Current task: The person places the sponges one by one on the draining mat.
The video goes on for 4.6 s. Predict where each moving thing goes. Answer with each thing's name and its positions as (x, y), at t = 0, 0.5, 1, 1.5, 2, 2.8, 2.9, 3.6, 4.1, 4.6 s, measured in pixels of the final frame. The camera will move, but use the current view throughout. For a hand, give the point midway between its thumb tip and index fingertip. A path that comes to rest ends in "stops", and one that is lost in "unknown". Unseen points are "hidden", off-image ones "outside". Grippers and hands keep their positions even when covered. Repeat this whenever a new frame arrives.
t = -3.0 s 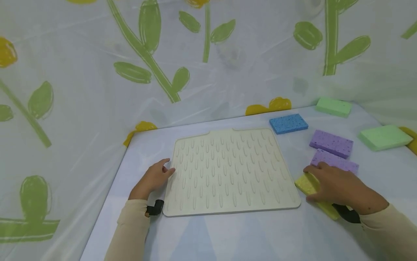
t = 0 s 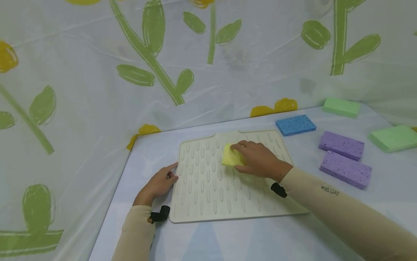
yellow sponge: (238, 155) (219, 152) (209, 149) (201, 149) stops
right hand: (232, 158) (214, 155) (202, 151) (195, 151) (192, 151) (190, 150) (192, 148) (233, 132) (262, 127) (285, 126)

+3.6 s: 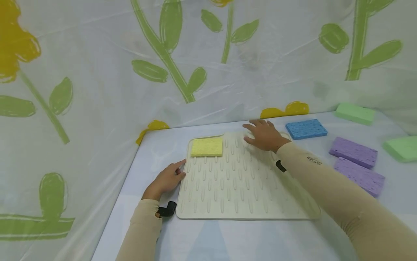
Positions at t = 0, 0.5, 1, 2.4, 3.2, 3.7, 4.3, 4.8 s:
blue sponge: (306, 129) (306, 129) (305, 129) (303, 130) (305, 131) (306, 132) (296, 127) (274, 140)
right hand: (243, 133) (273, 129) (296, 129) (304, 130) (306, 133) (306, 132) (294, 130) (273, 142)

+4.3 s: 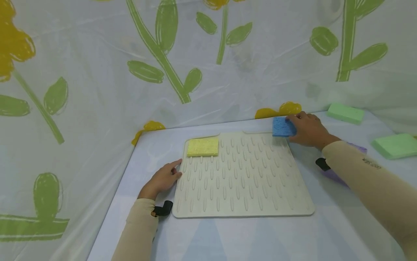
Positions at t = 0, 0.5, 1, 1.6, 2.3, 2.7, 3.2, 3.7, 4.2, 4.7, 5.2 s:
blue sponge: (289, 127) (268, 138) (249, 149) (232, 158) (209, 169) (202, 175) (202, 181) stops
right hand: (288, 129) (267, 141) (247, 153) (230, 163) (208, 173) (200, 179) (198, 184) (203, 186) stops

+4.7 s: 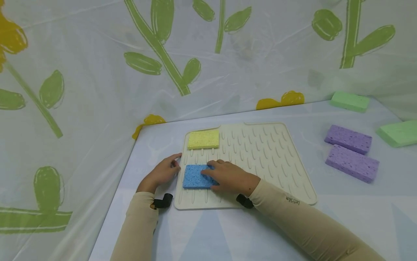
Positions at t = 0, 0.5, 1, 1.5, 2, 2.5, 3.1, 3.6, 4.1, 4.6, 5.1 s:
purple sponge: (352, 163) (352, 163) (352, 163) (352, 163) (352, 163) (352, 163) (352, 163) (350, 165) (350, 163) (344, 162) (329, 156)
right hand: (205, 181) (204, 180) (216, 165) (259, 154) (290, 155) (314, 156) (329, 159) (335, 163) (338, 165) (333, 161) (318, 157)

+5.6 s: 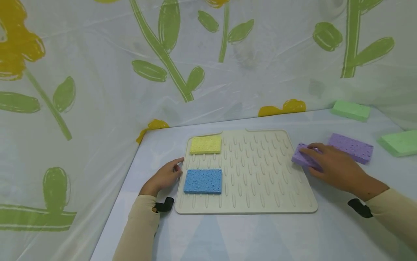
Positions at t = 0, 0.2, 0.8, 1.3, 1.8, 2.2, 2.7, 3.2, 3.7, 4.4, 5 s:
purple sponge: (312, 158) (304, 157) (278, 149) (262, 145) (252, 142) (244, 144) (238, 143) stops
right hand: (304, 161) (296, 161) (271, 152) (256, 148) (246, 146) (238, 148) (231, 147) (230, 147) (230, 147) (238, 145) (259, 144)

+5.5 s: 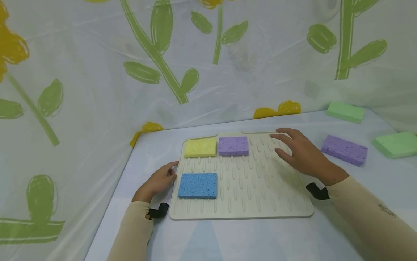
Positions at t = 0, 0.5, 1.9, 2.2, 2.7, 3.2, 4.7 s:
purple sponge: (344, 150) (344, 150) (343, 148) (340, 148) (335, 149) (330, 148) (308, 146)
right hand: (273, 145) (289, 142) (328, 144) (329, 147) (330, 147) (326, 148) (303, 146)

